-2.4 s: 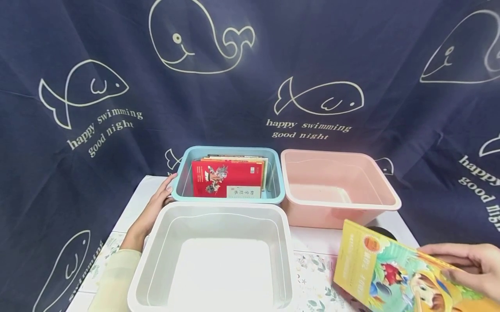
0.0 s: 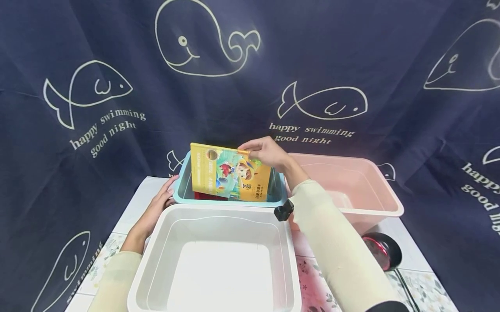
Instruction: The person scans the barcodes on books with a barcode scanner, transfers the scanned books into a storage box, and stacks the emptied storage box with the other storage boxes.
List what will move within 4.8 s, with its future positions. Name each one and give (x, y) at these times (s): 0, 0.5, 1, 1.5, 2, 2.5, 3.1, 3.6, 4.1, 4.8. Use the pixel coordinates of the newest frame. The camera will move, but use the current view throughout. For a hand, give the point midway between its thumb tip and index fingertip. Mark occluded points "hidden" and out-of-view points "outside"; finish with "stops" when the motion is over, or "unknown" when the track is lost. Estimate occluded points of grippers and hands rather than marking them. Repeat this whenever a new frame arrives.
yellow picture book: (230, 173) (225, 183) (227, 184) (228, 184) (228, 183) (240, 195) stops
left hand: (177, 183) (179, 183) (178, 183) (178, 183) (178, 183) (178, 183) (178, 183) (180, 185) (165, 220) (149, 247)
right hand: (248, 154) (241, 166) (244, 172) (244, 173) (244, 167) (254, 154) (296, 170) (321, 187) (300, 237) (297, 245)

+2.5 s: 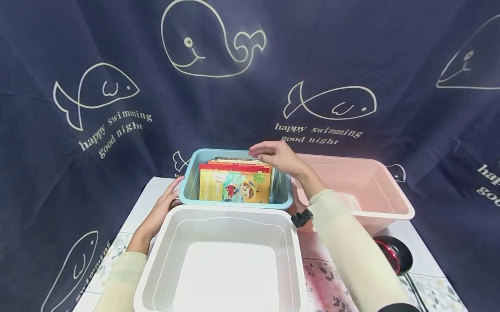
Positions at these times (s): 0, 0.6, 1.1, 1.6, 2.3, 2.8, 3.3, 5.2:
white plastic storage box: (223, 263) (223, 263) (223, 263) (223, 263) (222, 265) (233, 271) (276, 253) hidden
left hand: (184, 184) (184, 183) (186, 186) (171, 221) (156, 248) (151, 261) (178, 228) unknown
right hand: (259, 155) (302, 171) (328, 190) (307, 240) (303, 248) (321, 252) (384, 224) unknown

